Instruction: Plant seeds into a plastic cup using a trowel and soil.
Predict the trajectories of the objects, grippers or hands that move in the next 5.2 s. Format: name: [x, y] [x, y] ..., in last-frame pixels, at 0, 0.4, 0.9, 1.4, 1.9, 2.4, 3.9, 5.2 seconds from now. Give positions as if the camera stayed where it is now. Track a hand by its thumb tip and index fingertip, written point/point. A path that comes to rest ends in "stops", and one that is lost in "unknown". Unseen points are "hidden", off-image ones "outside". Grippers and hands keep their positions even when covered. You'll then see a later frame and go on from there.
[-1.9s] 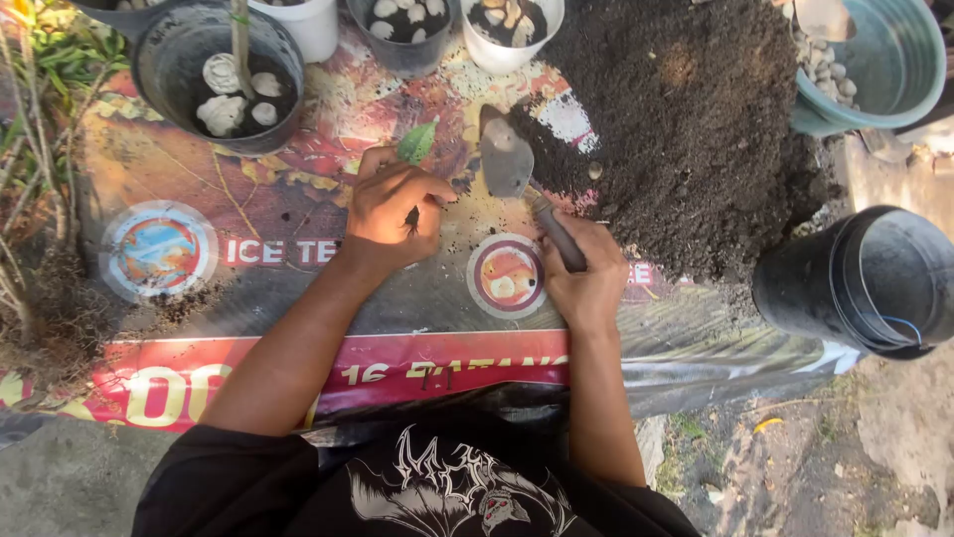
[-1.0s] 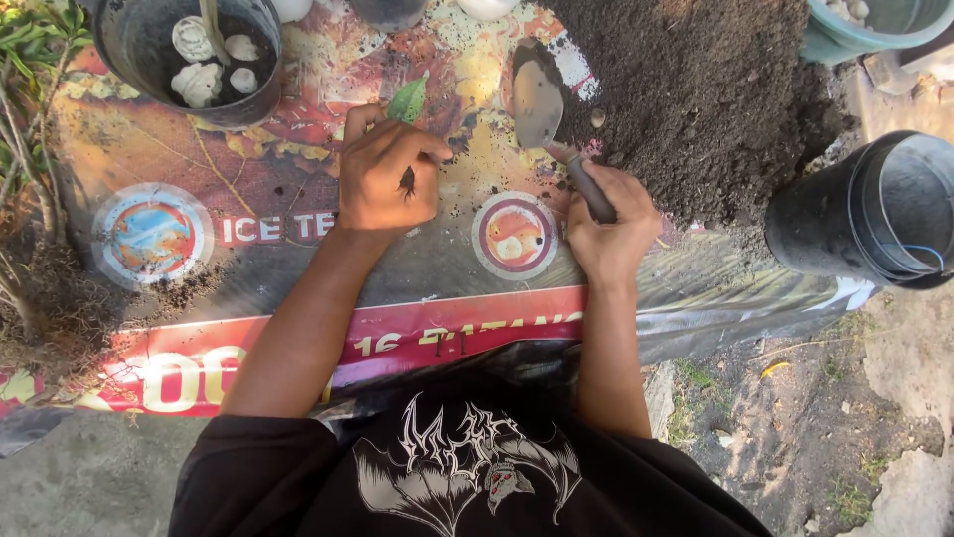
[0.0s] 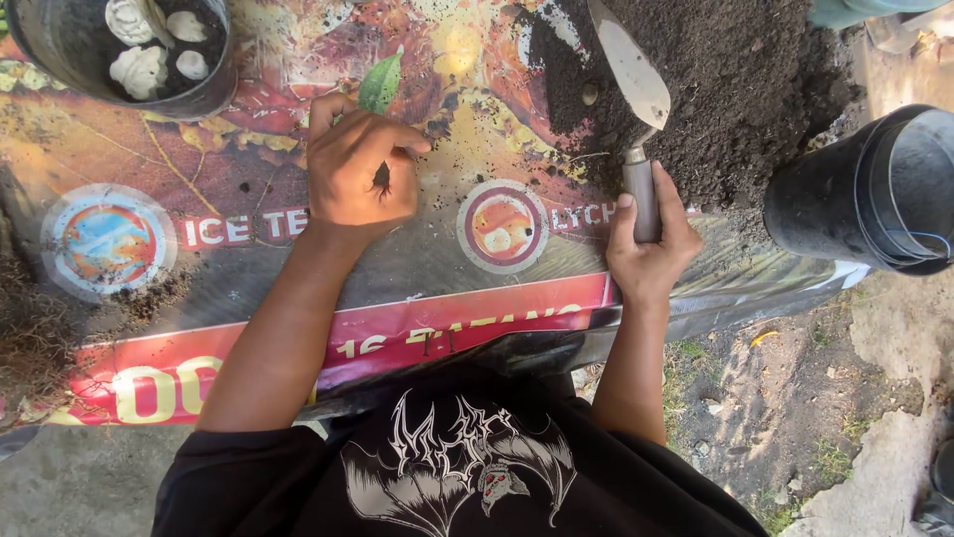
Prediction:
metal trowel with wooden handle: [644, 116] [685, 117] [771, 143] [730, 74] [666, 94] [708, 76] [654, 120] [671, 133]
right hand: [631, 194]/[659, 163] [651, 199]/[656, 169] [675, 212]/[703, 209] [695, 144]/[727, 126] [647, 166]/[678, 141] [666, 143]/[710, 124] [628, 196]/[667, 168] [639, 205]/[679, 182]

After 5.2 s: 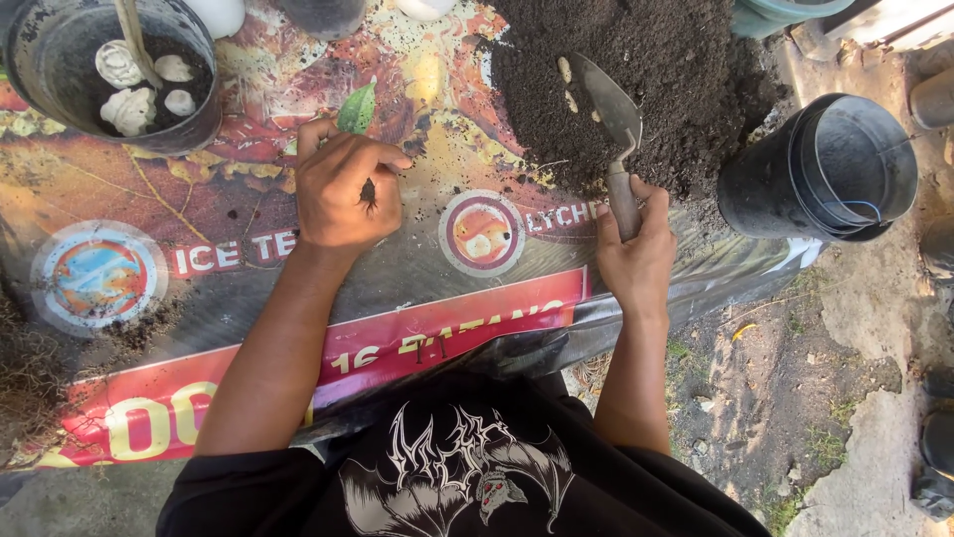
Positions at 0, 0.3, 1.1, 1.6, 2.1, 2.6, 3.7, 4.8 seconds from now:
metal trowel with wooden handle: [622, 139] [624, 140] [625, 136] [616, 133] [598, 110] [560, 99] [572, 76] [572, 69]
left hand: [381, 159]/[395, 163] [376, 157]/[394, 161] [371, 157]/[391, 162] [369, 157]/[389, 161] [368, 154]/[385, 159] [353, 151]/[367, 155] [346, 138]/[361, 139] [344, 140]/[359, 142]
right hand: [604, 207]/[636, 182] [607, 204]/[642, 180] [606, 199]/[638, 178] [596, 202]/[625, 181] [583, 191]/[608, 167] [600, 137]/[610, 102] [583, 79]/[591, 64] [596, 58]/[590, 57]

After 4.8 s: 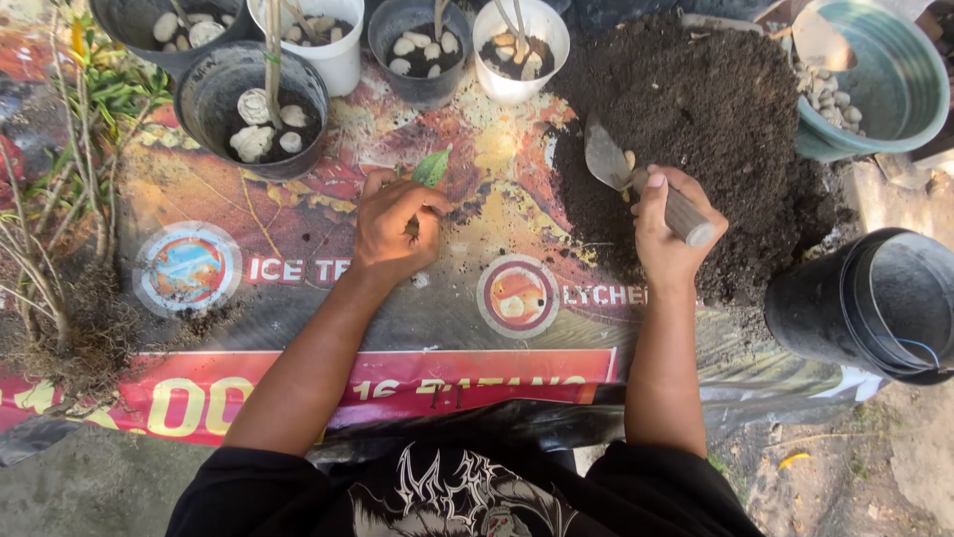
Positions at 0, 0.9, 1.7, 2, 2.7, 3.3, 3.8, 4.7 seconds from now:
metal trowel with wooden handle: [635, 179] [639, 174] [649, 158] [651, 156] [633, 166] [622, 176] [606, 173] [605, 170]
right hand: [658, 174]/[653, 171] [653, 177]/[651, 172] [647, 167]/[658, 157] [647, 168]/[659, 156] [642, 173]/[648, 163] [633, 176]/[635, 167] [610, 183]/[624, 166] [608, 177]/[624, 159]

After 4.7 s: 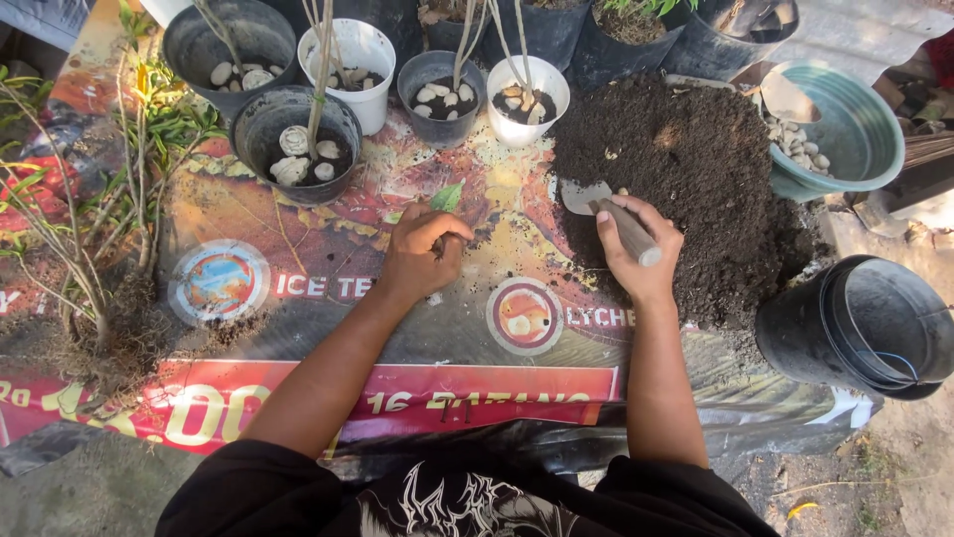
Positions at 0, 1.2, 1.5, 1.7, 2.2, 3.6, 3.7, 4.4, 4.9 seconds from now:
right hand: [604, 212]/[616, 198] [595, 212]/[600, 200] [591, 214]/[597, 203] [588, 214]/[594, 200] [581, 220]/[590, 203] [586, 217]/[602, 206] [586, 218]/[602, 207] [585, 217]/[593, 201] [579, 221]/[594, 201]

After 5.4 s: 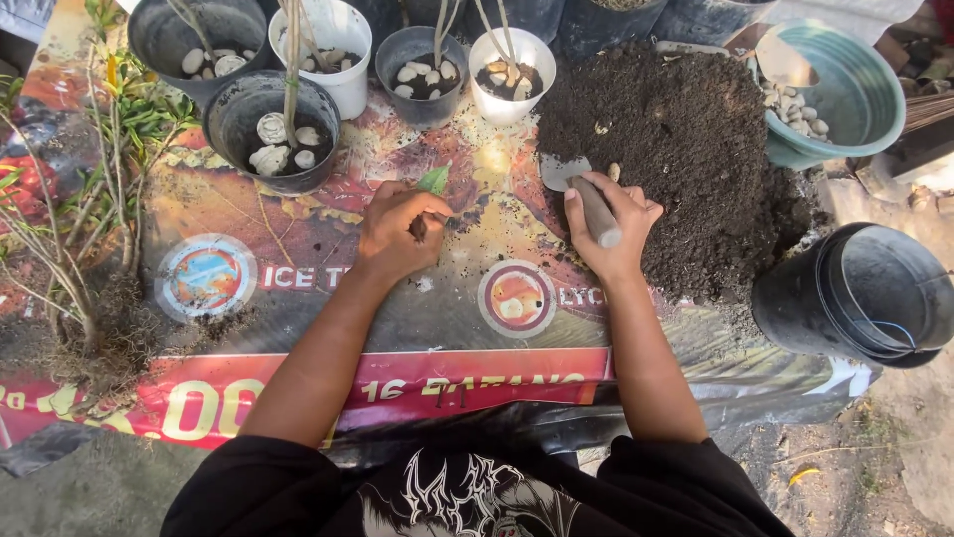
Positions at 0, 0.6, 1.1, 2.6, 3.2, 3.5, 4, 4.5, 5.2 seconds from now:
metal trowel with wooden handle: [577, 185] [570, 188] [573, 186] [573, 184] [564, 189] [556, 198] [581, 218] stops
dark gray plastic pot: [887, 292] [887, 292] [887, 292] [887, 292] [887, 292] [887, 292] [887, 292] [905, 307] [908, 299]
left hand: [436, 215]/[445, 213] [445, 224]/[447, 215] [454, 226]/[446, 221] [458, 212]/[450, 204] [467, 218]/[446, 215] [463, 208]/[449, 201] [814, 315]/[818, 296] [855, 314]/[858, 310] [859, 297]/[852, 296]
right hand: [570, 198]/[583, 178] [560, 205]/[574, 180] [570, 200]/[574, 183] [567, 194]/[572, 180] [563, 198]/[567, 183] [550, 213]/[553, 192] [567, 228]/[579, 201] stops

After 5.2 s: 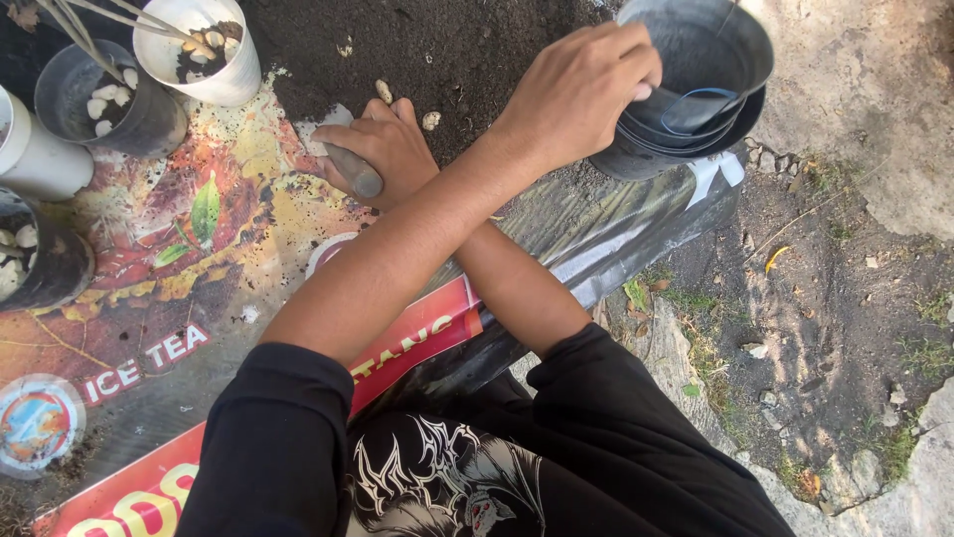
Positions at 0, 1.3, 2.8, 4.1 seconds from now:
metal trowel with wooden handle: [337, 149] [316, 127] [333, 102] [217, 139]
dark gray plastic pot: [696, 54] [123, 216] [170, 179] [142, 184]
left hand: [645, 81]/[637, 85] [123, 280]/[89, 271] [239, 231]/[83, 186] [216, 218]/[54, 196]
right hand: [323, 170]/[316, 139] [318, 130]/[322, 109] [327, 90]/[341, 84] [262, 195]/[240, 164]

